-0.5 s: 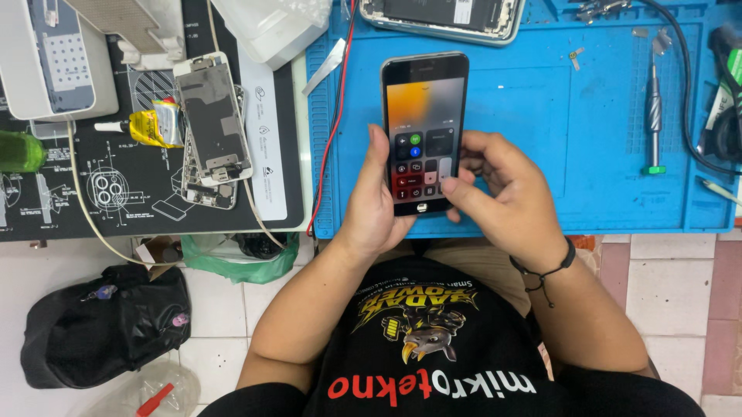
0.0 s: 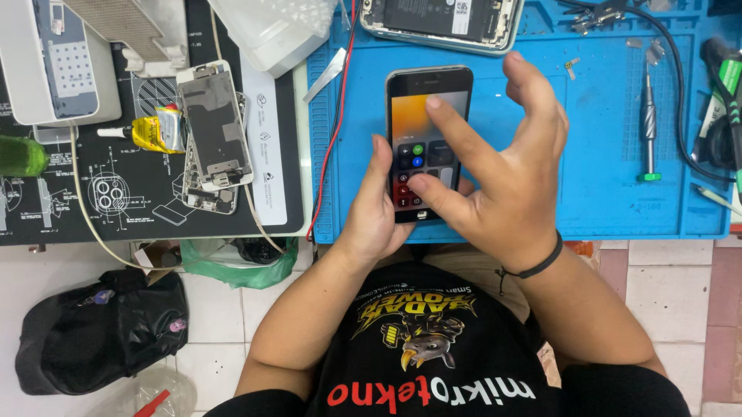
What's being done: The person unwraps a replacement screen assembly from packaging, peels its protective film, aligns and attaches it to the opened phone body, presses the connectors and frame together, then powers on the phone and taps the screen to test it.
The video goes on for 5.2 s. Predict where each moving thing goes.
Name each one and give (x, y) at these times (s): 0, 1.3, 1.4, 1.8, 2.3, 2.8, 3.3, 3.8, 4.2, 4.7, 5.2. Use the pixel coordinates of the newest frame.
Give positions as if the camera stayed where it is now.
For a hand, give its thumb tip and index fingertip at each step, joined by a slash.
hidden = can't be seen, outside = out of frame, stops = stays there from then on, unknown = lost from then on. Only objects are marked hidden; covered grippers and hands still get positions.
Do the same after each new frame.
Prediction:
left hand: (372, 141)/(434, 139) (378, 139)/(449, 151) (376, 142)/(438, 139) (377, 138)/(451, 143) (373, 137)/(451, 149) (372, 137)/(453, 152) (371, 137)/(446, 139) (370, 136)/(450, 146) (368, 135)/(446, 146) (369, 136)/(449, 153) (371, 135)/(444, 145)
right hand: (413, 179)/(437, 110) (411, 209)/(419, 107) (406, 216)/(413, 118) (421, 251)/(415, 174) (452, 221)/(460, 110) (455, 206)/(458, 106) (447, 261)/(435, 186) (448, 226)/(461, 130) (439, 265)/(444, 196) (425, 238)/(436, 157) (426, 253)/(436, 181)

